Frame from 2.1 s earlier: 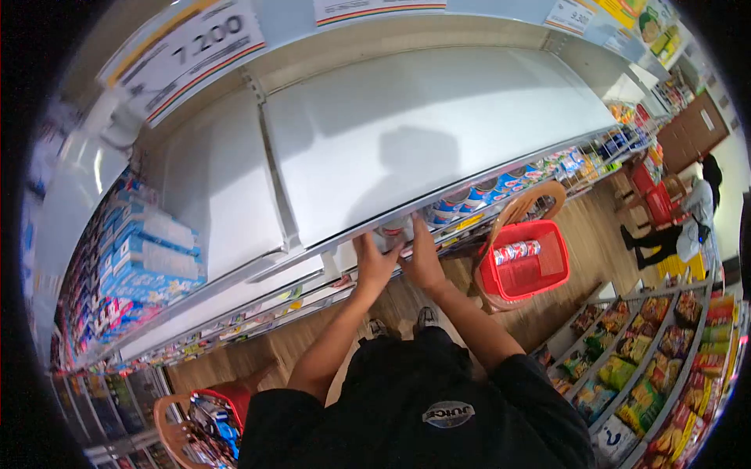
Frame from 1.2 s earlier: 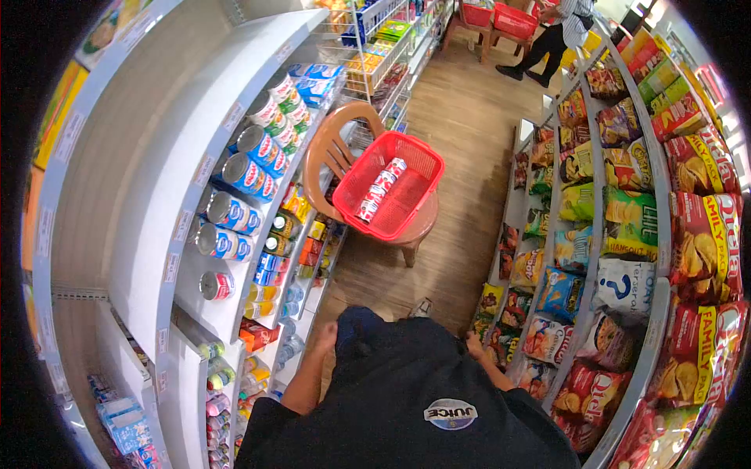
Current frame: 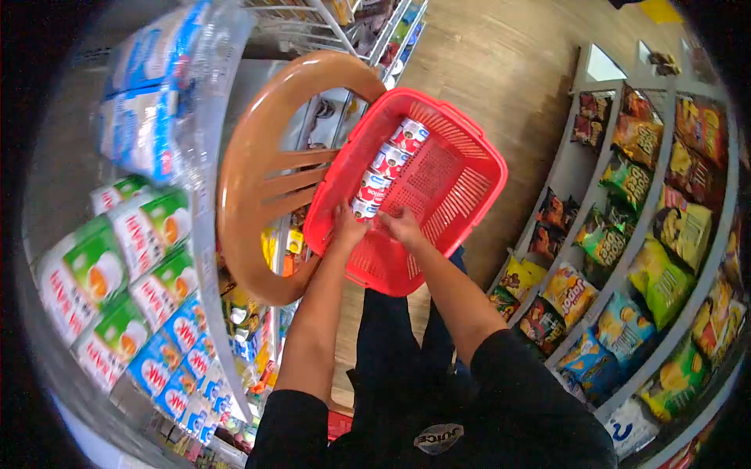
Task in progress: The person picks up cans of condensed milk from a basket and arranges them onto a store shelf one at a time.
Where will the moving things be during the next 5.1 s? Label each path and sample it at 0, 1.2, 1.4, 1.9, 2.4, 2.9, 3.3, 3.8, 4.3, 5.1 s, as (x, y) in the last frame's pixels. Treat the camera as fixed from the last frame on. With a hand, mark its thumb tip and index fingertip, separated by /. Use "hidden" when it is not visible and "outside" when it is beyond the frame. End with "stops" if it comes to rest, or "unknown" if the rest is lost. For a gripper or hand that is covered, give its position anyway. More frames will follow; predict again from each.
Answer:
red and white Carnation milk can: (365, 209) (372, 226) (372, 233) (398, 307) (472, 438) outside outside outside (257, 466) (227, 423)
left hand: (372, 220)/(344, 193) (378, 235)/(359, 222) (379, 241)/(360, 217) (388, 300)/(387, 277) outside/(475, 371) outside outside outside outside (229, 434)/(215, 425)
right hand: (378, 209)/(388, 208) (370, 211)/(365, 231) (374, 215)/(367, 236) (420, 322)/(411, 287) outside/(508, 442) outside outside outside outside/(252, 463) (237, 432)/(218, 427)

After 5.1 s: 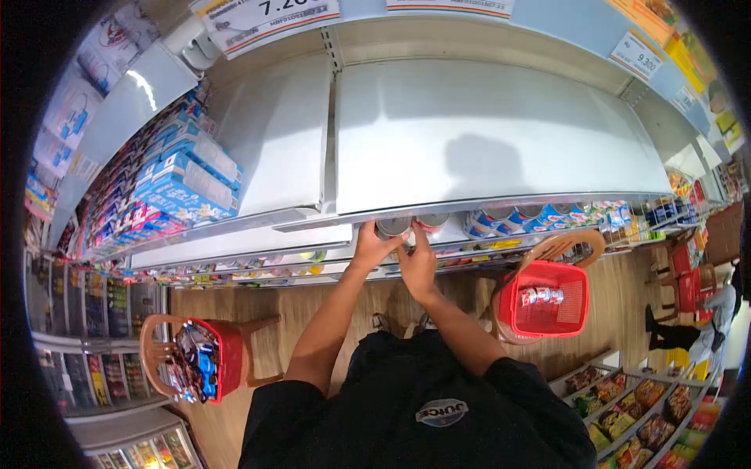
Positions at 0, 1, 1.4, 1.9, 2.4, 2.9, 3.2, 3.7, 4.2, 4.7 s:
left hand: (405, 233)/(393, 211) (414, 236)/(402, 211) (415, 237)/(404, 214) (403, 305)/(399, 285) (361, 320)/(361, 323) (484, 349)/(481, 342) (537, 323)/(536, 314) (527, 310)/(523, 291) (526, 306)/(526, 287) (537, 309)/(533, 289)
right hand: (401, 242)/(417, 219) (430, 233)/(452, 209) (430, 233)/(453, 210) (449, 316)/(466, 301) (459, 409)/(459, 414) (493, 422)/(490, 422) (535, 384)/(540, 382) (549, 318)/(555, 306) (535, 296)/(532, 288) (540, 314)/(544, 299)

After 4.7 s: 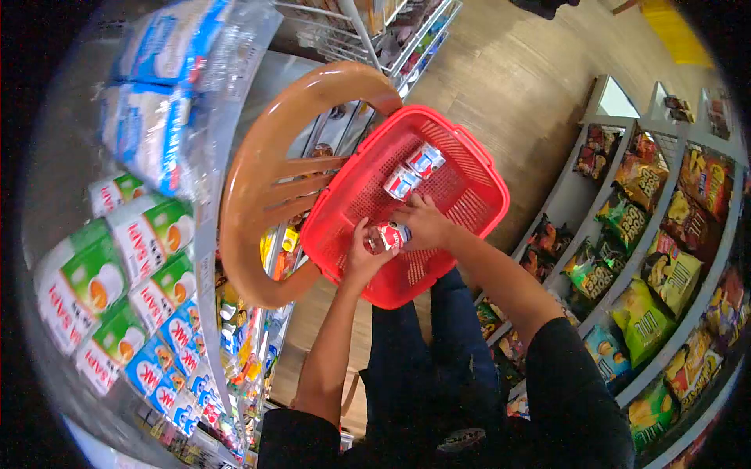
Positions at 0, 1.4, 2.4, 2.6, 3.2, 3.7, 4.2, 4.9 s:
red and white Carnation milk can: (386, 237) (439, 432) (370, 426) (341, 427) (259, 400) (221, 362) (210, 343) (213, 330)
left hand: (395, 247)/(366, 217) outside outside outside outside/(234, 464) (227, 441)/(198, 441) (213, 426)/(185, 424) (215, 422)/(185, 421)
right hand: (407, 247)/(392, 217) outside outside outside outside/(252, 461) (228, 436)/(210, 431) (214, 418)/(194, 415) (217, 414)/(195, 414)

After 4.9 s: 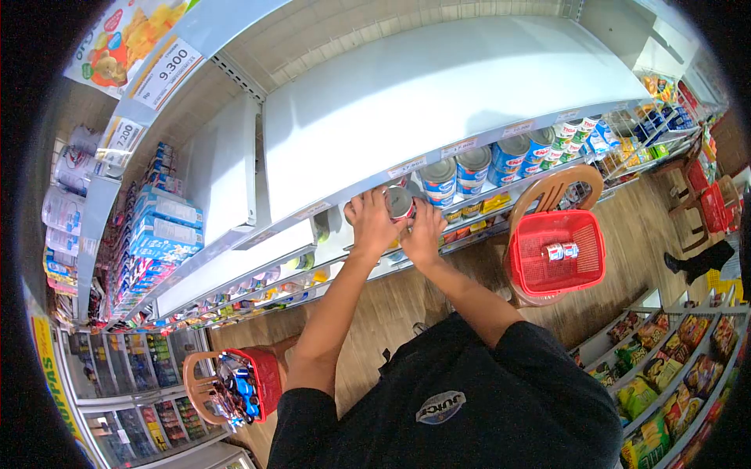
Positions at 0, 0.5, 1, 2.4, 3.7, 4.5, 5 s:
red and white Carnation milk can: (555, 252) (555, 252) (555, 252) (555, 252) (558, 269) (595, 295) (540, 294)
left hand: (408, 220)/(384, 186) (410, 227)/(382, 189) (385, 359)/(385, 359) (553, 264)/(550, 248) (574, 246)/(571, 247) (626, 262)/(629, 273) (544, 283)/(547, 271)
right hand: (406, 223)/(417, 194) (407, 227)/(423, 201) (511, 354)/(517, 350) (579, 270)/(581, 257) (580, 261)/(579, 255) (622, 306)/(628, 281) (557, 324)/(562, 287)

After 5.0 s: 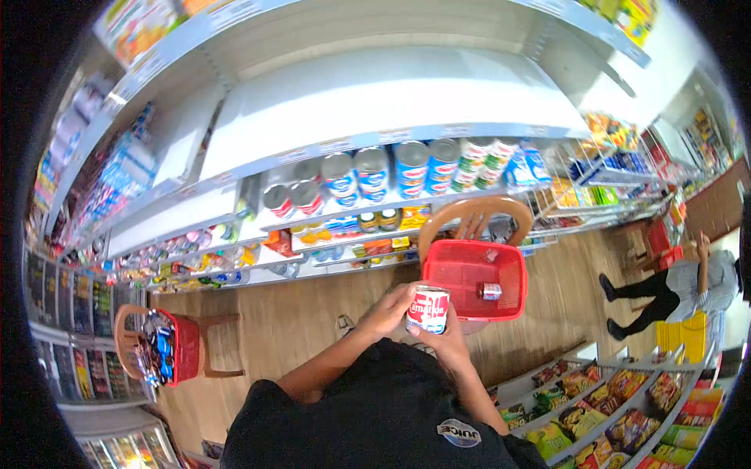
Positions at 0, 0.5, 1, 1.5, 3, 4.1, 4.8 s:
red and white Carnation milk can: (428, 308) (292, 255) (294, 190) (302, 188) (300, 182) stops
left hand: (411, 285)/(424, 279) (291, 270)/(281, 232) (294, 200)/(280, 170) (303, 190)/(289, 169) (281, 335)/(279, 339) (476, 290)/(473, 282) (482, 299)/(486, 279)
right hand: (413, 327)/(432, 295) (284, 272)/(300, 237) (279, 201)/(294, 174) (294, 199)/(311, 173) (398, 380)/(405, 382) (506, 307)/(513, 298) (491, 291)/(492, 280)

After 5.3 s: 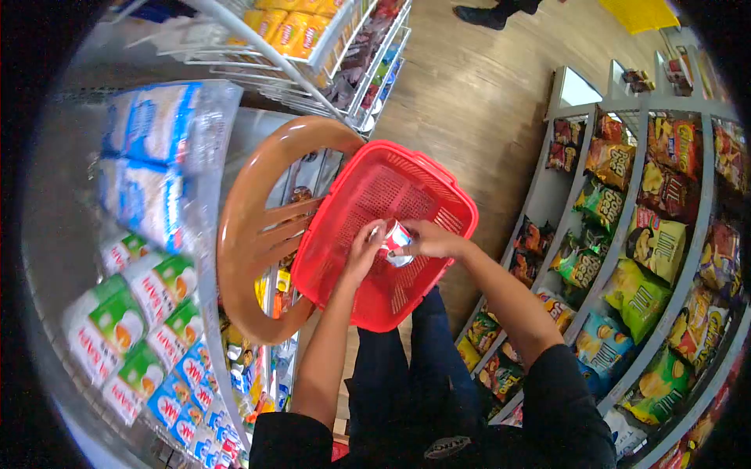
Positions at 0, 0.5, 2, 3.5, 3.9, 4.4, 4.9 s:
red and white Carnation milk can: (395, 243) (428, 428) outside outside outside outside (223, 464)
left hand: (381, 228)/(379, 218) (368, 435)/(423, 370) outside outside/(207, 465) outside/(205, 465) outside/(209, 461) (231, 465)/(209, 454)
right hand: (395, 251)/(391, 232) (444, 454)/(411, 405) outside outside outside outside outside

